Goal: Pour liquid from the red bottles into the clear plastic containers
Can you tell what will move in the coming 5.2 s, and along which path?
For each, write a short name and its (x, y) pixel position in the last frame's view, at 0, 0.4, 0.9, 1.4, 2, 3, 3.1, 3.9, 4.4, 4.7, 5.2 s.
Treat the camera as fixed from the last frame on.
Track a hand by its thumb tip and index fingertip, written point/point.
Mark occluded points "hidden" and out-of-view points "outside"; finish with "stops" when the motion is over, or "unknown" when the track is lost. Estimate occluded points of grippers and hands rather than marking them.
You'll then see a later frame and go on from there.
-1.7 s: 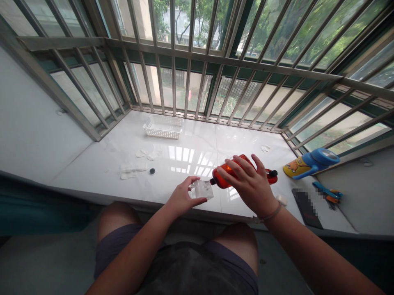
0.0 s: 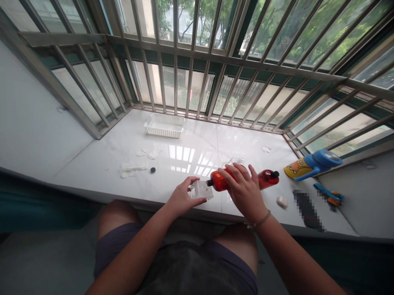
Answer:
large red bottle: (227, 178) (234, 188) (230, 192) (226, 193) (226, 192) (224, 195) (225, 195) (224, 191) stops
clear square plastic container: (203, 190) (193, 185) (182, 179) stops
small black bottle cap: (153, 170) (153, 170) (153, 170) (153, 168) (156, 170) (233, 188) stops
left hand: (206, 201)/(200, 181) (195, 194)/(190, 178) (181, 186)/(176, 169) (154, 170)/(154, 163) (157, 173)/(155, 170) (231, 192)/(236, 190) (233, 193)/(237, 191) (235, 196)/(235, 179) (234, 193)/(235, 180) (234, 197)/(237, 179) (230, 195)/(238, 182)
right hand: (229, 182)/(220, 170) (226, 192)/(239, 180) (223, 195)/(234, 185) (217, 196)/(230, 185) stops

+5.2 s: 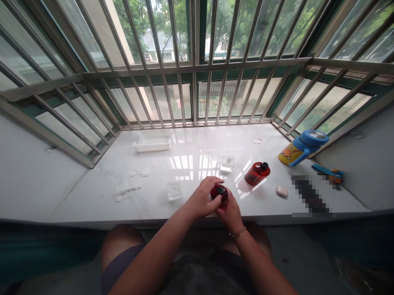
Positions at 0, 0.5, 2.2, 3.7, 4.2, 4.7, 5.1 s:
large red bottle: (219, 195) (219, 195) (244, 191) stops
small black bottle cap: (220, 190) (221, 191) (250, 186) stops
white pump top with tube: hidden hidden (126, 191) (129, 183) (159, 180) (164, 181) (168, 186)
left hand: (220, 199)/(224, 183) (222, 200)/(223, 182) (127, 192)/(121, 189) (130, 184)/(127, 182) (158, 184)/(159, 175) (162, 186)/(167, 177) (168, 194)/(173, 187)
right hand: (213, 202)/(221, 187) (212, 202)/(221, 187) (233, 193)/(252, 185) stops

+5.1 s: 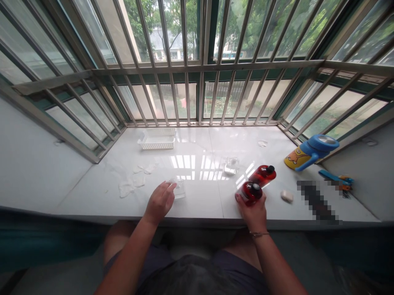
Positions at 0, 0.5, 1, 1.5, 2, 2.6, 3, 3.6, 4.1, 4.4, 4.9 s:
clear square plastic container: (179, 190) (179, 190) (179, 190) (179, 190) (179, 189) (187, 189) stops
white pump top with tube: (172, 184) (174, 187) (176, 184) (177, 184) (177, 185) (186, 186) stops
left hand: (172, 192)/(177, 186) (184, 187)/(176, 182) (179, 187)/(178, 179) (180, 186)/(180, 180) (183, 183)/(180, 180) (192, 190)/(185, 177) (191, 192)/(185, 177) (191, 192)/(187, 179) (190, 189)/(185, 177) (189, 188)/(183, 176) (186, 187)/(184, 176)

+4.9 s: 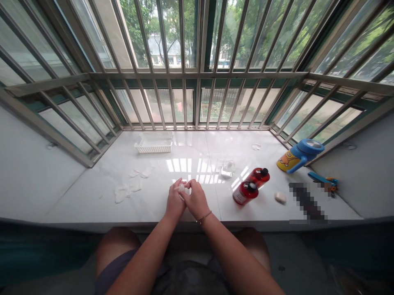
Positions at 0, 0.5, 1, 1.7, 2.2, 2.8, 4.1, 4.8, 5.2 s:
large red bottle: (245, 193) (245, 193) (245, 193) (245, 193) (245, 193) (247, 195) (249, 171) (253, 168) (253, 168)
small red bottle: (259, 177) (259, 177) (259, 177) (251, 176) (220, 167) (199, 162) (199, 162) (199, 162) (195, 163)
clear square plastic container: (183, 192) (184, 192) (182, 193) (182, 193) (182, 193) (199, 187) (225, 169) stops
clear square plastic container: (227, 169) (224, 170) (205, 165) (174, 167) (174, 167) (174, 167) (174, 167) (176, 166) (177, 183)
white pump top with tube: (182, 188) (182, 189) (180, 190) (180, 189) (180, 190) (198, 183) (227, 163) stops
white pump top with tube: (229, 164) (229, 164) (229, 164) (229, 164) (229, 164) (229, 164) (229, 164) (174, 162) (176, 179)
left hand: (184, 190)/(182, 180) (189, 195)/(185, 184) (187, 196)/(184, 185) (187, 195)/(184, 185) (187, 195)/(184, 184) (207, 192)/(202, 180) (180, 209)/(184, 212) (182, 163)/(180, 161) (180, 182)/(180, 177)
right hand: (182, 191)/(186, 190) (216, 172)/(224, 164) (201, 167)/(206, 157) (243, 157)/(250, 153) (220, 163)/(226, 154) (244, 190)/(246, 181) (247, 155)/(249, 157) (208, 171)/(210, 163) (190, 155)/(193, 153)

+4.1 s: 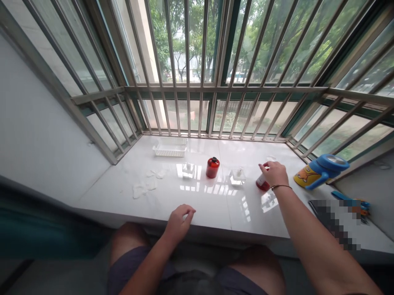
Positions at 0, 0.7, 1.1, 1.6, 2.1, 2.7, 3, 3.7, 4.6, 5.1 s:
small red bottle: (212, 168) (212, 168) (208, 168) (222, 200) (231, 205) (222, 199) (221, 202) (215, 196) (211, 194) (211, 194)
clear square plastic container: (188, 170) (190, 169) (190, 186) (186, 191) (186, 192) (185, 192) (183, 192) stops
white pump top with tube: (188, 166) (189, 165) (190, 181) (184, 185) stops
left hand: (193, 210)/(196, 214) (195, 168)/(193, 165) (193, 185)/(194, 181) (187, 188)/(187, 184) stops
right hand: (262, 166)/(264, 167) (221, 177)/(223, 170) (204, 161)/(207, 159) (221, 193)/(220, 191) (231, 196)/(230, 194) (222, 190)/(221, 188) (221, 191)/(220, 188) (216, 187)/(215, 184) (213, 185)/(213, 183) (213, 185)/(213, 183)

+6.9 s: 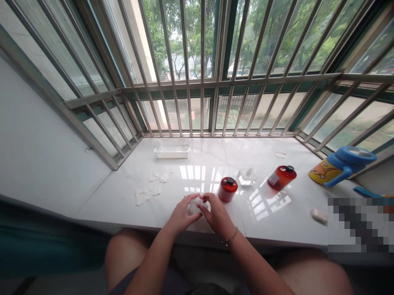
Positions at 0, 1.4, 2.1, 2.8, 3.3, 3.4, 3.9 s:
white pump top with tube: (198, 201) (196, 200) (210, 198) (212, 205) (213, 207) (211, 207) (206, 211)
left hand: (200, 213)/(200, 196) (202, 213)/(194, 195) (201, 213)/(192, 189) (184, 199)/(187, 194) (190, 204)/(193, 197) (198, 208)/(199, 199) (198, 211)/(204, 205)
right hand: (202, 205)/(202, 201) (197, 203)/(205, 187) (208, 202)/(219, 188) (209, 208)/(218, 195) (211, 211)/(219, 198) (209, 211)/(218, 198) (202, 212)/(211, 198)

